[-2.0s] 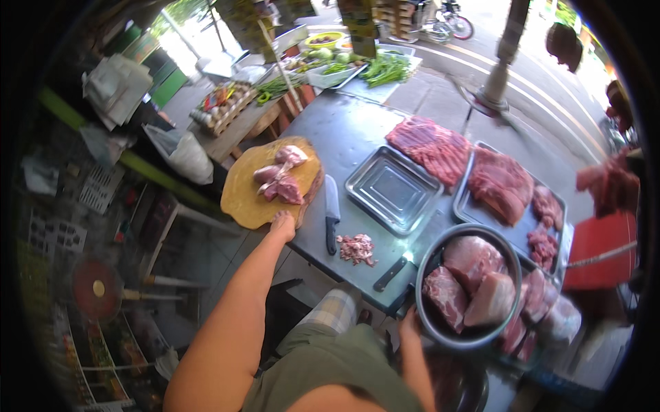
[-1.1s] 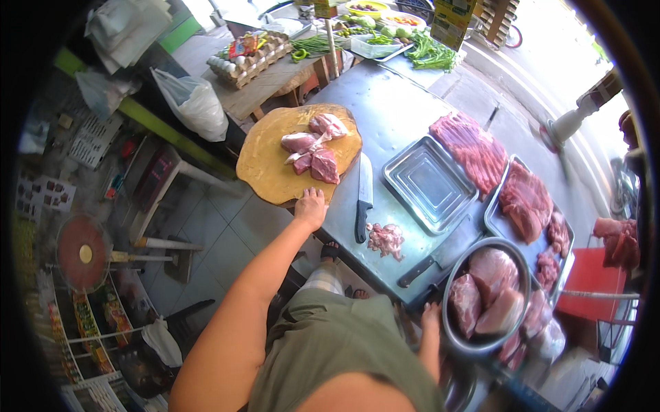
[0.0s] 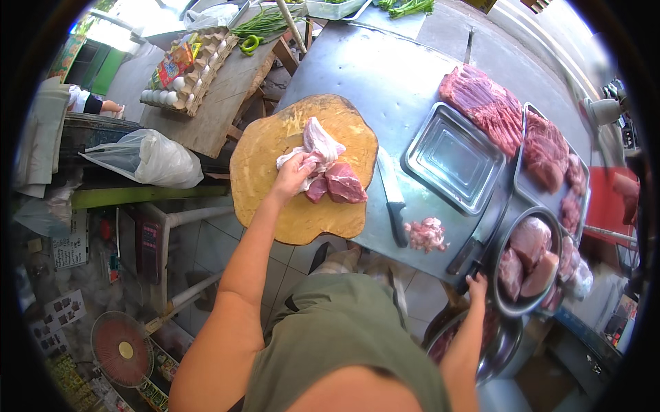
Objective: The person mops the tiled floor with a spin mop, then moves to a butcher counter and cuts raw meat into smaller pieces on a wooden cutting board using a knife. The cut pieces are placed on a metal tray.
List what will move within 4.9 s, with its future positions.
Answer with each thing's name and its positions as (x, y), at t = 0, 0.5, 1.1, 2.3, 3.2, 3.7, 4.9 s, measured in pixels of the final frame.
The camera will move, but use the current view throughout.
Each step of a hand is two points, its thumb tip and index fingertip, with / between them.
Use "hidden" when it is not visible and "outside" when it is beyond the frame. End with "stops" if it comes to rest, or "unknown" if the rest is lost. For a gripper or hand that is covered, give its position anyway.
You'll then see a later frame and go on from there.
black-handled butcher knife: (392, 196) (392, 196) (392, 196) (392, 196) (392, 196) (390, 187) (461, 292)
fatty pork chunk: (321, 142) (324, 140) (323, 137) (293, 173) (300, 187) (304, 200) (300, 208)
left hand: (313, 163)/(318, 161) (317, 161)/(320, 160) (312, 156)/(317, 155) (274, 171)/(277, 160) (278, 188)/(277, 188) (295, 204)/(283, 195) (355, 232)/(354, 227)
right hand: (467, 277)/(473, 271) (462, 278)/(473, 273) (463, 269)/(473, 269) (473, 261)/(482, 259) (453, 255)/(464, 251) (397, 209)/(402, 196) (445, 302)/(466, 287)

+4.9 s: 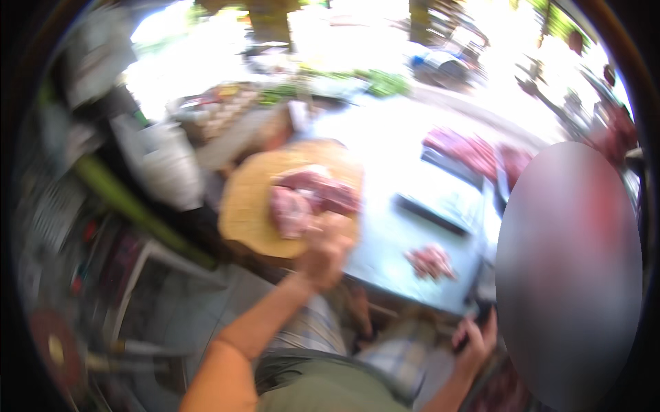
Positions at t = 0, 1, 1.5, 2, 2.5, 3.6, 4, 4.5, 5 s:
black-handled butcher knife: (487, 299) (528, 318) (566, 344) (527, 318) (391, 246) (360, 268) (418, 282) (509, 319) (511, 341)
black-handled honing steel: (496, 265) (496, 265) (495, 264) (481, 253) (390, 215) (411, 262) (411, 272) (468, 268) (497, 274)
left hand: (344, 248)/(343, 244) (431, 303)/(436, 300) (492, 311)/(494, 294) (462, 280)/(467, 261) (348, 292)/(352, 276) (335, 317)/(338, 302) (341, 320)/(346, 306) (425, 316)/(427, 305) (485, 296)/(484, 286)
right hand: (471, 323)/(490, 301) (511, 341)/(523, 325) (534, 375)/(541, 358) (501, 353)/(512, 337) (412, 300)/(422, 280) (397, 320)/(395, 303) (429, 322)/(433, 305) (487, 348)/(496, 341) (489, 368)/(497, 360)

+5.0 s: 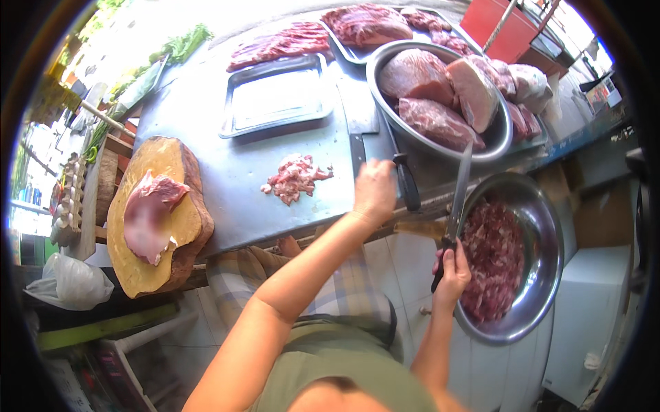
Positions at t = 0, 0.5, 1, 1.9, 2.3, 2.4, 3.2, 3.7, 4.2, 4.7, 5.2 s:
black-handled butcher knife: (457, 206) (446, 206) (407, 194) (310, 192) (300, 185) (287, 187) (166, 215) (171, 213) (174, 214) (167, 216) (156, 279)
fatty pork chunk: (145, 239) (145, 239) (145, 239) (139, 237) (139, 253) (137, 256) (129, 243) (151, 236) (135, 221) (154, 233) (148, 243)
left hand: (392, 175)/(385, 164) (372, 187)/(373, 185) (285, 179)/(287, 170) (164, 221)/(148, 212) (132, 263)/(124, 254) (131, 266)/(126, 259) (124, 244)/(122, 235) (154, 244)/(151, 239) (128, 229)/(132, 227) (155, 259)/(159, 258) (156, 271)/(158, 272)
right hand: (448, 249)/(454, 235) (439, 247)/(445, 231) (405, 242)/(413, 219) (323, 234)/(326, 206) (315, 233)/(318, 205) (305, 234)/(306, 205) (197, 226)/(190, 207) (204, 229)/(197, 208) (204, 232)/(199, 210) (198, 237)/(191, 212) (210, 299)/(178, 279)

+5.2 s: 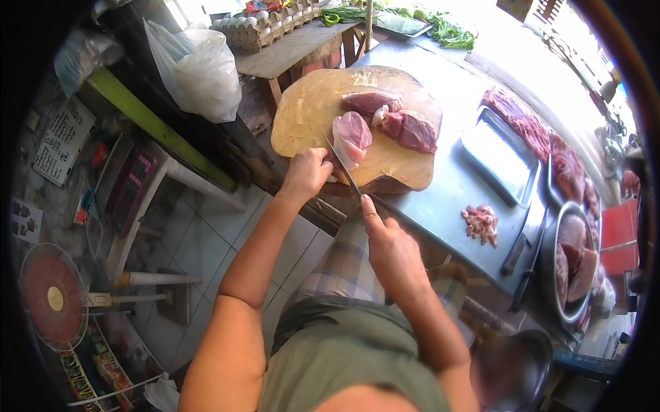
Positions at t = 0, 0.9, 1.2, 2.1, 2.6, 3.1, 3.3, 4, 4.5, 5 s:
black-handled butcher knife: (346, 173) (353, 178) (374, 175) (368, 170) (380, 167) (338, 179) (333, 182) (410, 147) (519, 223) (497, 205)
fatty pork chunk: (351, 138) (349, 137) (354, 136) (375, 130) (375, 130) (375, 130) (375, 130) (375, 130) (375, 130) (375, 152)
small pinkish sinew scrap: hidden (315, 149) (307, 161) (316, 166) (334, 144) (313, 160) (311, 161) (323, 149) (478, 126) (478, 135)
left hand: (329, 163)/(325, 165) (308, 153)/(306, 148) (297, 168)/(301, 154) (308, 164)/(311, 161) (323, 138)/(323, 139) (310, 156)/(308, 157) (311, 159)/(309, 160) (309, 142)/(316, 140) (463, 138)/(469, 120) (370, 156)/(371, 136)
right hand: (380, 240)/(371, 198) (377, 231)/(375, 198) (397, 229)/(398, 200) (393, 227)/(392, 193) (399, 221)/(401, 190) (365, 235)/(363, 198) (363, 239)/(357, 204) (418, 224)/(434, 184) (507, 265)/(524, 242) (490, 252)/(504, 226)

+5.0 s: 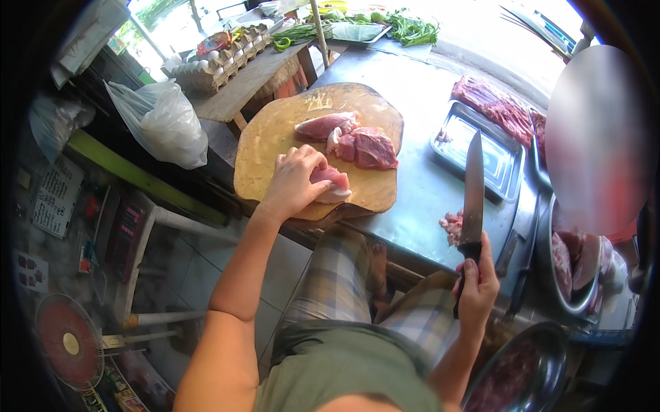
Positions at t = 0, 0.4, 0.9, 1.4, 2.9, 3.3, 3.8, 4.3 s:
black-handled butcher knife: (472, 211) (471, 217) (464, 218) (455, 216) (442, 216) (385, 209) (310, 217) (314, 218)
fatty pork chunk: (328, 182) (324, 190) (298, 168) (333, 186) (309, 148) (298, 173) stops
left hand: (329, 184)/(326, 164) (324, 191)/(327, 174) (301, 147)/(307, 146) (336, 196)/(335, 174) (305, 163)/(309, 153) (309, 195)/(299, 186) (291, 198)/(288, 197) (292, 201)/(290, 200)
right hand: (470, 263)/(483, 232) (469, 268)/(481, 238) (463, 267)/(475, 237) (455, 266)/(468, 236) (444, 271)/(455, 238) (405, 269)/(410, 233) (354, 272)/(342, 237) (351, 262)/(331, 227)

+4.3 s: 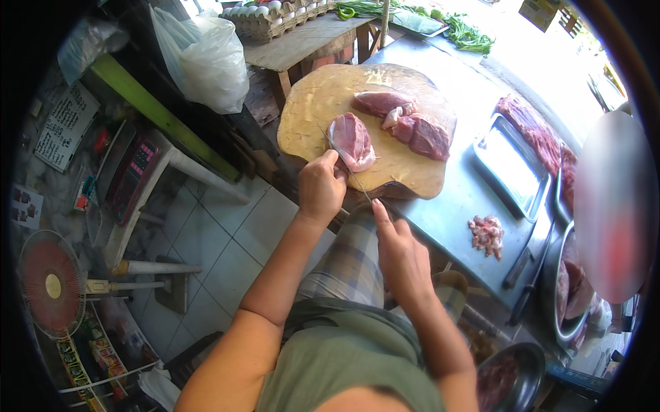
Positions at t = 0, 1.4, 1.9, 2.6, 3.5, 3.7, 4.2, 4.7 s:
black-handled butcher knife: (361, 190) (354, 161) (382, 143) (352, 166) (391, 156) (363, 168) (345, 187) (333, 144)
fatty pork chunk: (352, 141) (362, 142) (400, 141) stops
small white fat trimming: hidden (324, 166) (339, 152) (345, 149) (339, 163) (335, 163) (334, 165) (335, 160)
left hand: (337, 167)/(336, 165) (308, 169)/(309, 163) (322, 153)/(324, 146) (337, 152)/(338, 147) (338, 146)/(331, 147) (322, 156)/(324, 152) (328, 165)/(331, 162) (329, 166)/(333, 161)
right hand: (388, 241)/(378, 202) (388, 205)/(380, 170) (402, 210)/(409, 171) (383, 244)/(377, 199) (410, 227)/(415, 188) (381, 238)/(389, 196) (364, 261)/(368, 214) (352, 213)/(356, 173)

